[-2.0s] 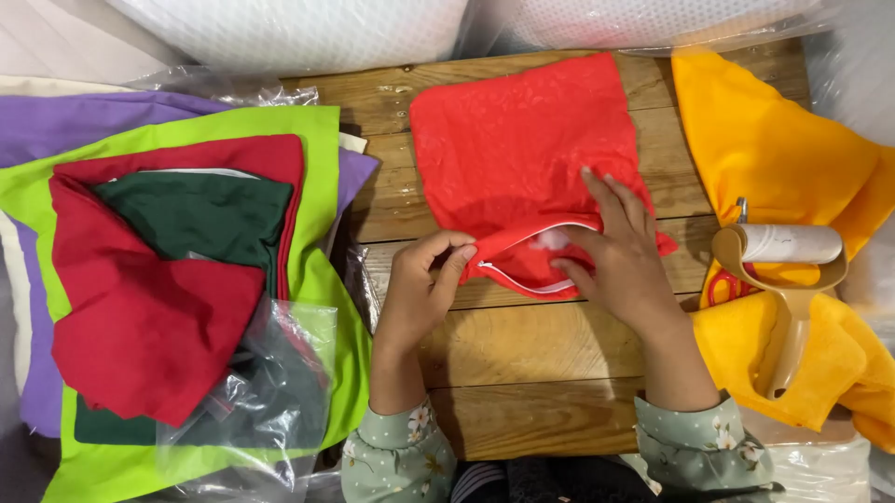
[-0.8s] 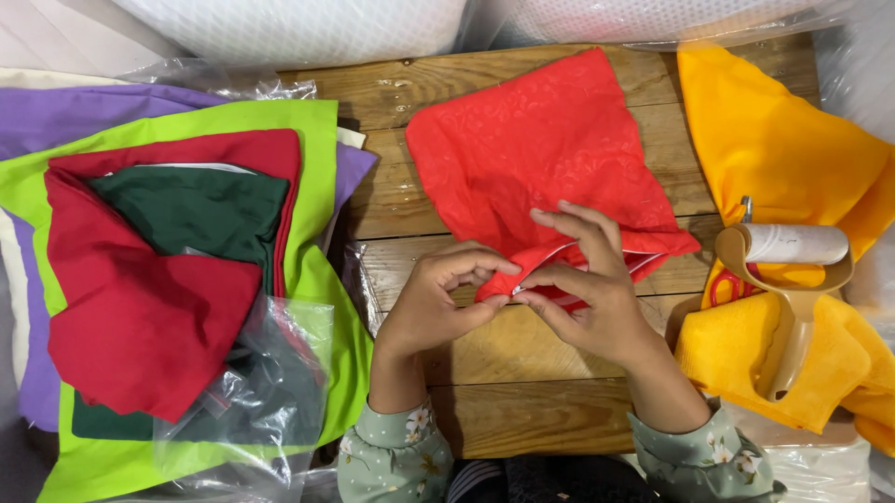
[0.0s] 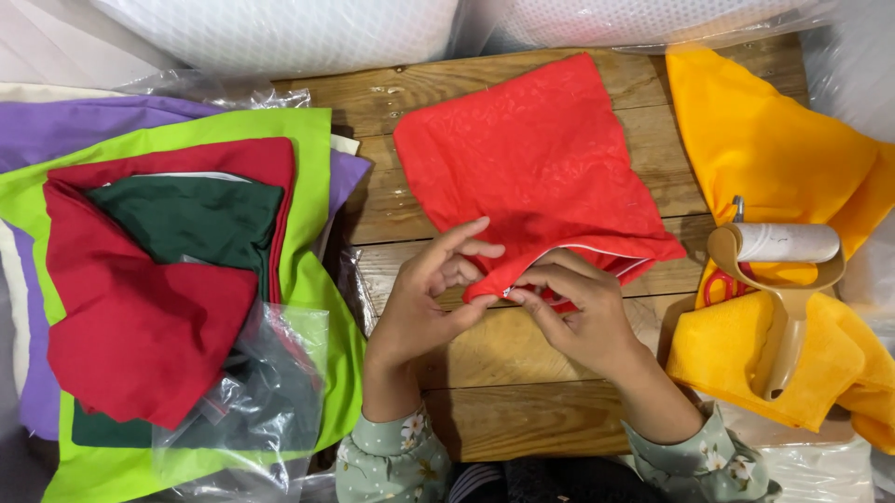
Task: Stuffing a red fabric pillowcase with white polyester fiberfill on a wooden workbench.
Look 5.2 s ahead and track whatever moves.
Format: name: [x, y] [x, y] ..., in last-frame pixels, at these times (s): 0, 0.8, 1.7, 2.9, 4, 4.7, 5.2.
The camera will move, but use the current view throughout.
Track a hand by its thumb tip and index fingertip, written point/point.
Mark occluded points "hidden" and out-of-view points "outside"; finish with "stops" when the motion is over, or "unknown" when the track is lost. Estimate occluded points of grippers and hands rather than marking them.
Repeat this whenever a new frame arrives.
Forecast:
red zippered pillowcase: [526, 179] [490, 167] [474, 189] [510, 179] [520, 187] [526, 188] [525, 243]
left hand: [495, 302]/[485, 220] [387, 253]/[335, 192] [546, 273]/[544, 261] [455, 253]/[452, 226] [473, 262]/[485, 265] [444, 244]/[448, 218] [443, 283]/[472, 232]
right hand: [508, 288]/[511, 284] [589, 237]/[584, 249] [557, 276]/[551, 278] [635, 224]/[625, 220] [565, 260]/[554, 255] [604, 233]/[605, 222] [614, 250]/[602, 237]

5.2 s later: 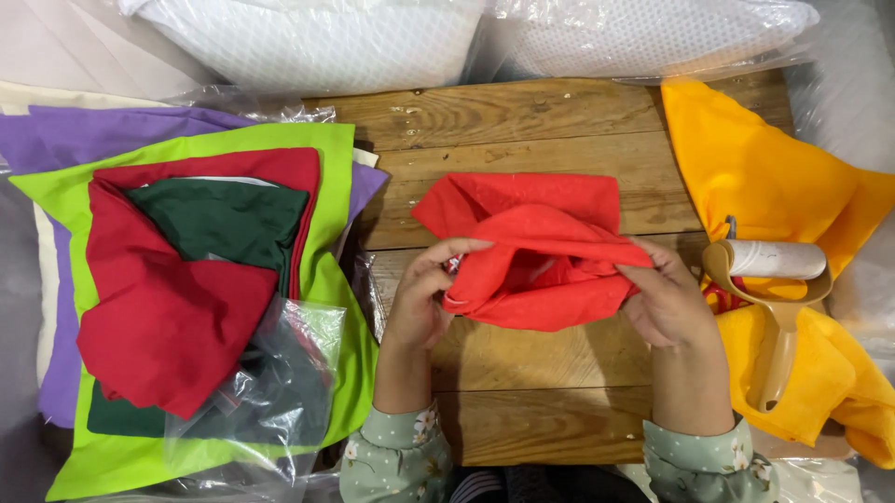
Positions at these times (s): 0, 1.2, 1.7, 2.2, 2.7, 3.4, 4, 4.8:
red zippered pillowcase: [531, 251] [527, 262] [549, 260] [499, 271] [517, 266] [528, 264] [528, 283] [551, 264]
left hand: [453, 286]/[482, 241] [468, 359]/[443, 205] [446, 253]/[447, 212] [371, 263]/[404, 204] [428, 265]/[426, 221] [488, 276]/[477, 211] [477, 301]/[482, 247] [489, 287]/[509, 246]
right hand: [615, 260]/[603, 248] [573, 260]/[594, 224] [627, 228]/[599, 231] [558, 269]/[552, 249] [628, 259]/[608, 211] [536, 296]/[513, 299] [562, 311]/[578, 278] [538, 291]/[520, 289]

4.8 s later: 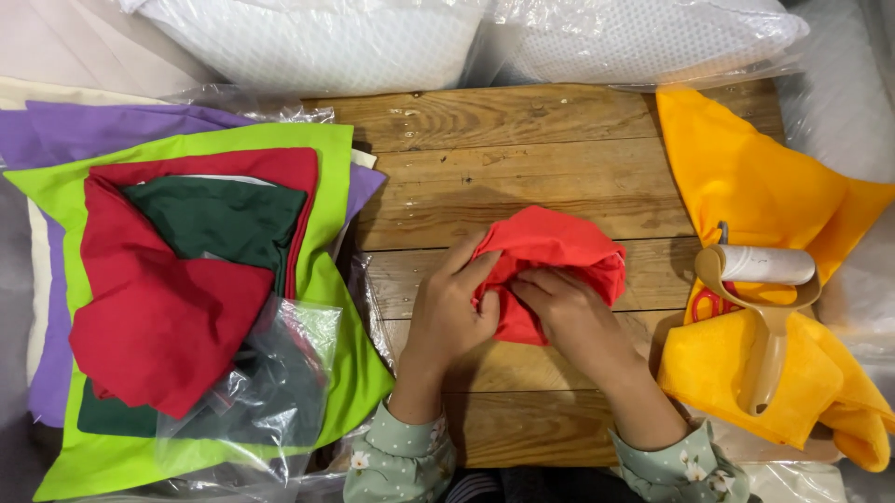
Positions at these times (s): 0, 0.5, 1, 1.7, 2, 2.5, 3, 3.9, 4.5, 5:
red zippered pillowcase: [545, 268] [529, 279] [518, 298] [530, 291] [518, 281] [487, 335] [502, 303] stops
handful of white fiberfill: hidden hidden hidden hidden hidden hidden hidden [386, 381] [498, 333] [507, 309]
left hand: [484, 291]/[504, 250] [533, 305]/[529, 300] [493, 341]/[498, 280] [488, 337]/[482, 266] [475, 312]/[473, 261] [430, 419]/[394, 387] [415, 355]/[412, 323] [397, 409]/[381, 391] [496, 350]/[490, 311] [496, 310]/[495, 301]
right hand: [533, 296]/[515, 293] [540, 334]/[526, 285] [539, 351]/[547, 288] [549, 344]/[526, 284] [536, 329]/[524, 284] outside outside [303, 411]/[308, 383] [523, 366]/[498, 292] [524, 302]/[515, 301]

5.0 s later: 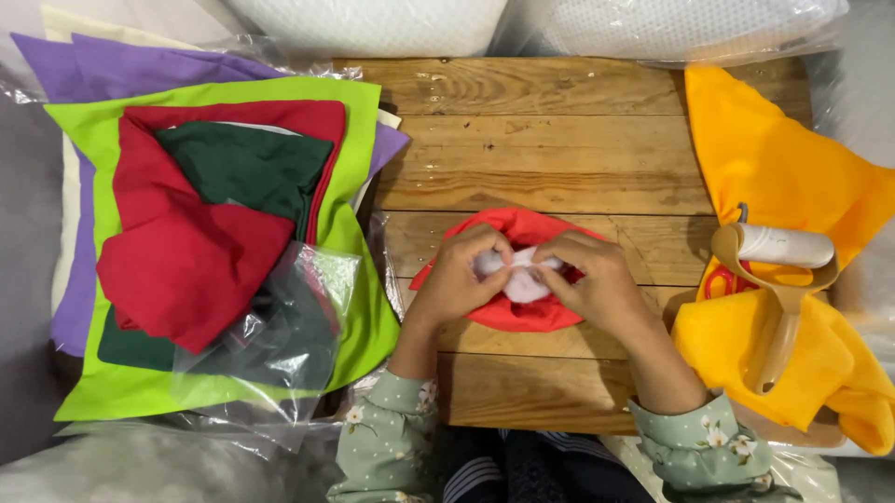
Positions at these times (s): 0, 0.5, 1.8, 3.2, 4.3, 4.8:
red zippered pillowcase: [515, 270] [515, 270] [541, 261] [537, 245] [514, 258] [515, 253]
handful of white fiberfill: [520, 271] [536, 273] [537, 270] [550, 233] [524, 266] [528, 262]
left hand: [510, 271]/[509, 262] [533, 281]/[522, 268] [523, 276]/[516, 266] [524, 264]/[532, 255] [451, 232]/[471, 226] [518, 285]/[519, 251]
right hand: [537, 267]/[529, 263] [545, 271]/[540, 246] [553, 279]/[550, 255] [566, 249]/[565, 247] [530, 268]/[529, 252] [542, 275]/[539, 270]

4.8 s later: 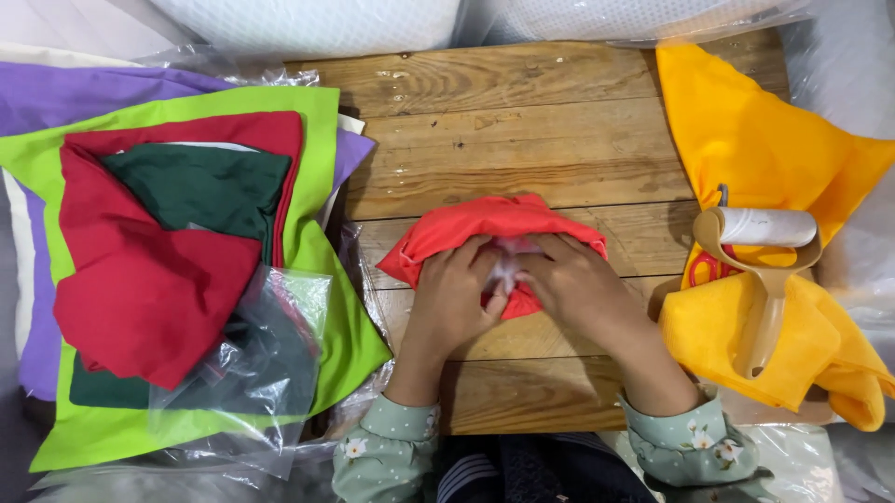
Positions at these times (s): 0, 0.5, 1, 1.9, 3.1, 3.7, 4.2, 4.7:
red zippered pillowcase: [496, 251] [495, 254] [500, 241] [506, 260] [523, 265] [515, 254] [501, 263] [501, 263]
handful of white fiberfill: [509, 263] [511, 257] [496, 239] [509, 253] [495, 250] [504, 246] stops
left hand: [500, 287]/[499, 252] [493, 259]/[492, 253] [529, 294]/[515, 290] [495, 285]/[482, 247] [473, 298]/[466, 289] [406, 362]/[400, 364] outside outside
right hand: [524, 276]/[521, 269] [509, 298]/[509, 306] [541, 248]/[516, 242] [539, 311]/[523, 276] [535, 321]/[505, 265] [479, 310]/[479, 306] outside outside

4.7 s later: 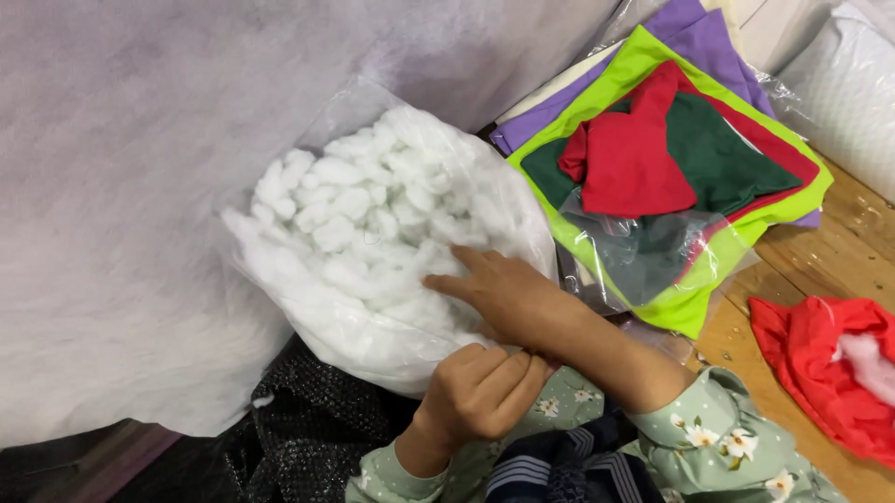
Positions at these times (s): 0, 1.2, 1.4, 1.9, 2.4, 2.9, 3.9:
handful of white fiberfill: [450, 279] outside outside outside outside [867, 374] [892, 396]
left hand: [558, 358]/[534, 368] [790, 452]/[786, 425] outside outside outside [852, 384]/outside [874, 384]/[865, 381]
right hand: [487, 306]/[427, 280] outside outside outside outside [870, 400]/[871, 381] outside

